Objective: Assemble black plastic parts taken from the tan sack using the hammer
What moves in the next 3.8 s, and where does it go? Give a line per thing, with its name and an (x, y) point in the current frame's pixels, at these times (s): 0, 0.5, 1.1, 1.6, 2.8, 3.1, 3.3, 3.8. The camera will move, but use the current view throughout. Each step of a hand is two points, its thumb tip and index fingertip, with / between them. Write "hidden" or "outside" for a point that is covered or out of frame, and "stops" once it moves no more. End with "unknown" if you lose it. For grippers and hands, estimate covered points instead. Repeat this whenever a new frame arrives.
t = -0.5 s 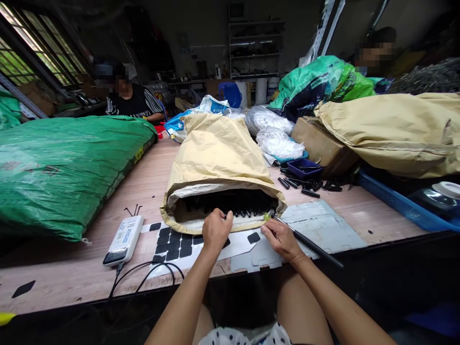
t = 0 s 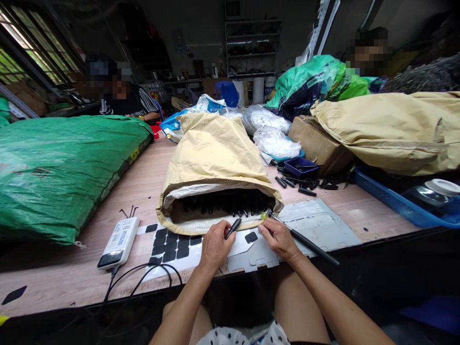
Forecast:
small hammer with black handle: (301, 239) (301, 240) (291, 247) (285, 255) (298, 241) stops
black plastic part: (233, 227) (239, 233) (240, 237) (239, 237) (242, 236) stops
left hand: (231, 234)/(231, 231) (241, 236)/(239, 234) (242, 240)/(242, 236) (243, 240)/(243, 235) (238, 233)/(242, 240) (238, 232)/(240, 242) (239, 233)/(240, 244) (244, 239)/(244, 238)
right hand: (260, 227)/(263, 236) (272, 223)/(270, 222) (275, 234)/(275, 228) (271, 242)/(259, 229) (243, 230)/(243, 235) (246, 229)/(244, 235) (247, 235)/(244, 233) (250, 242)/(247, 231)

